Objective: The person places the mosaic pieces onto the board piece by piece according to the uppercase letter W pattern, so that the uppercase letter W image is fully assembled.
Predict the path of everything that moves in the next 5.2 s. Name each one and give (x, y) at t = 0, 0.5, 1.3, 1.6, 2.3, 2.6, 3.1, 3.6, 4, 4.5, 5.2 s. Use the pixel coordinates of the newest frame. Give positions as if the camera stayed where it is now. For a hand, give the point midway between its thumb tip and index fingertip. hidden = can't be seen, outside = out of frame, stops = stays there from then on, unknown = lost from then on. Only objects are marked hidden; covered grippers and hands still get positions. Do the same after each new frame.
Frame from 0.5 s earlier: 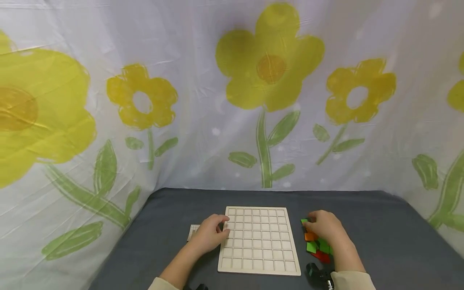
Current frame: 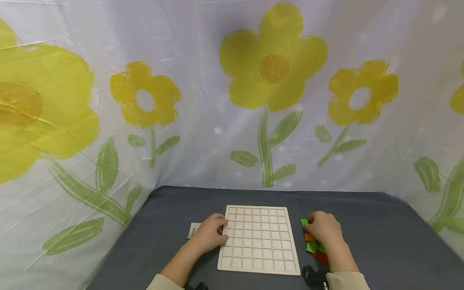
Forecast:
green square tile: (304, 222) (305, 222) (300, 211) (296, 207) (281, 217) (277, 219) (275, 225) stops
right hand: (299, 222) (299, 222) (295, 212) (291, 208) (277, 216) (273, 218) (271, 224) (270, 224) (270, 224) (274, 217) (293, 207)

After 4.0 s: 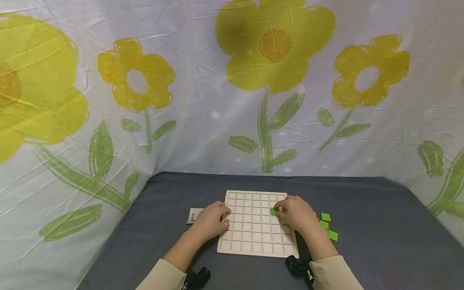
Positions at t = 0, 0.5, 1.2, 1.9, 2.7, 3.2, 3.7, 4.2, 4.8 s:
orange square tile: hidden hidden (312, 213) (312, 213) (312, 213) (308, 204) (296, 203) (284, 210) (277, 220)
right hand: (269, 211) (273, 204) (292, 194) (307, 210) (307, 212) (302, 205) (291, 203) (280, 210) (272, 219)

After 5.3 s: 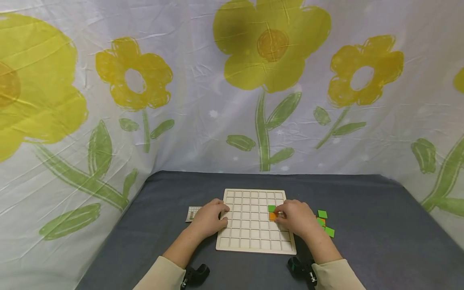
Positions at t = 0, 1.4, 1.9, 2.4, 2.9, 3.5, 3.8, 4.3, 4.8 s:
green square tile: (319, 222) (319, 222) (319, 222) (319, 222) (319, 222) (321, 219) (317, 213) (301, 213) (293, 216)
right hand: (268, 217) (285, 203) (302, 198) (314, 206) (313, 220) (315, 218) (311, 213) (296, 214) (288, 216)

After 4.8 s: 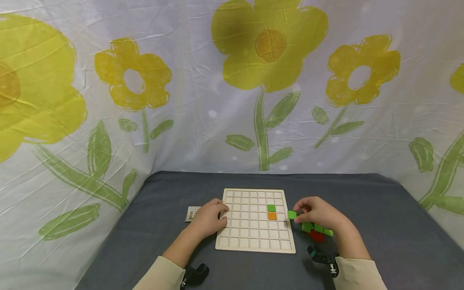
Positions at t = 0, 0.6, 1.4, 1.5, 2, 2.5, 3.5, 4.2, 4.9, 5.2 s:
green square tile: (292, 215) (280, 223) (275, 224) stops
right hand: (287, 215) (276, 224) (271, 225) (272, 225) (271, 227) (263, 224) (266, 226) (271, 228) (292, 213) (302, 219)

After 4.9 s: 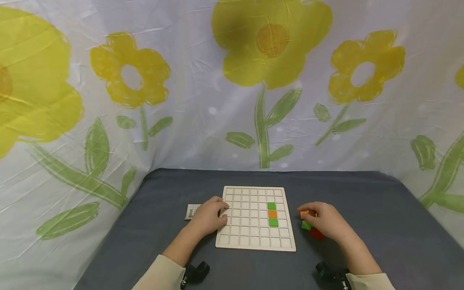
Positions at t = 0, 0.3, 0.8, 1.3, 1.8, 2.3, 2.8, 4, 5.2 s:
red quarter-circle tile: (314, 231) (314, 231) (313, 231) (308, 226) (306, 225) (305, 220) (299, 212) (276, 229) (274, 231)
right hand: (292, 212) (302, 218) (306, 229) (303, 228) (300, 227) (295, 222) (293, 208) (271, 226) (272, 230)

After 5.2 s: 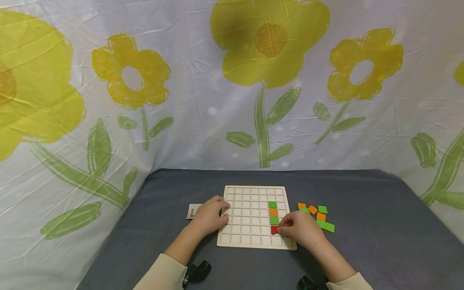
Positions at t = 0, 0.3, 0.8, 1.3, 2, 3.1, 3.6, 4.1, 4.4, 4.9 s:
green square tile: (304, 210) (304, 210) (304, 210) (304, 210) (303, 212) (296, 204) (277, 212) (263, 229) stops
right hand: (273, 228) (272, 229) (278, 219) (299, 207) (298, 210) (291, 205) (272, 212) (260, 227) stops

